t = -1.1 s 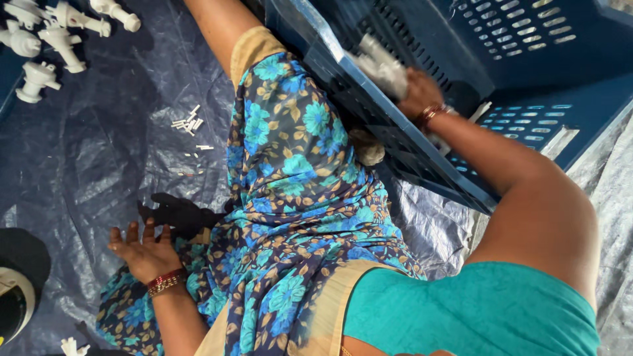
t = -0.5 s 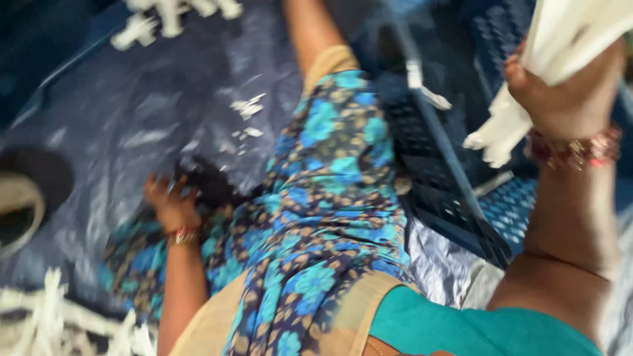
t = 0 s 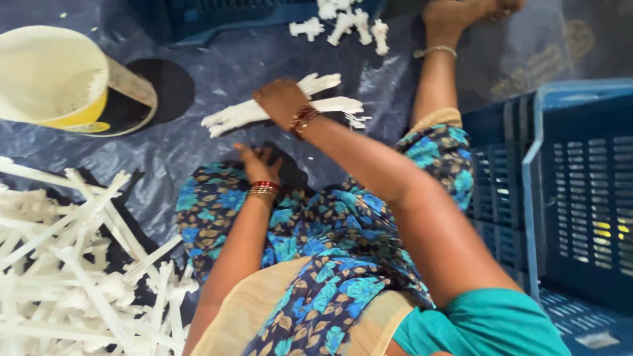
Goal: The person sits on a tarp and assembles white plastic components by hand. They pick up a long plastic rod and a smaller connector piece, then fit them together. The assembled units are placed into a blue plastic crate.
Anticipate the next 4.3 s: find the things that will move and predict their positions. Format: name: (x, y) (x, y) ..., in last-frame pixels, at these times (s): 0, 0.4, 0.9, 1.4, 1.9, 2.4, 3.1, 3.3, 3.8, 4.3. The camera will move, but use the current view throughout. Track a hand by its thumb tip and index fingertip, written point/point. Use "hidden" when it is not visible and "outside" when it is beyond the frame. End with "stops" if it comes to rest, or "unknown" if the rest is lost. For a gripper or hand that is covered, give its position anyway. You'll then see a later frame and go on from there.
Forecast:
bunch of long white plastic rods: (279, 107) (225, 110) stops
long white plastic rod: hidden (267, 87) (267, 87) (267, 87) (275, 89) (338, 55) (329, 153) stops
small white plastic connector: (380, 37) (380, 37) (380, 37) (322, 81) (267, 138) (272, 134) (278, 147) (275, 146) (279, 144) (279, 140)
left hand: (236, 147)/(249, 144) (251, 138)/(262, 140) (255, 138)/(266, 141) (261, 136)/(268, 133) (277, 126)/(273, 126) (276, 122)/(278, 119) (283, 128)/(287, 128) (284, 128)/(288, 127) (291, 132)/(293, 127) (292, 128)/(292, 123)
right hand: (265, 102)/(260, 98) (267, 115)/(261, 97) (375, 59)/(382, 26) (329, 96)/(326, 67) (277, 79)/(283, 65) (339, 50)/(348, 18) (305, 140)/(298, 124) (302, 144)/(292, 125) (298, 146)/(289, 129) (299, 140)/(293, 125)

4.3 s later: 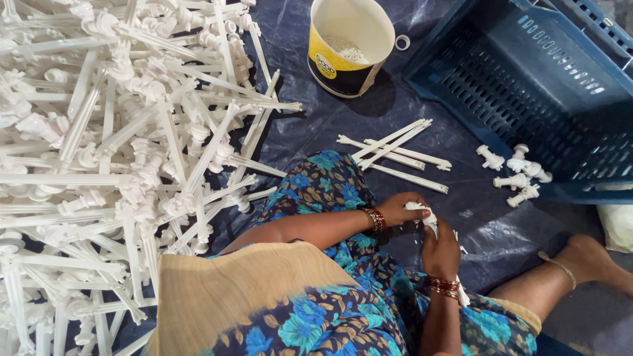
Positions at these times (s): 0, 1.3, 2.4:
long white plastic rod: (446, 260) (454, 255) (445, 245)
left hand: (428, 215)/(427, 211) (431, 215)/(431, 205) (419, 203)/(417, 200)
right hand: (429, 227)/(435, 215) (432, 222)/(445, 208) (441, 210)/(466, 184)

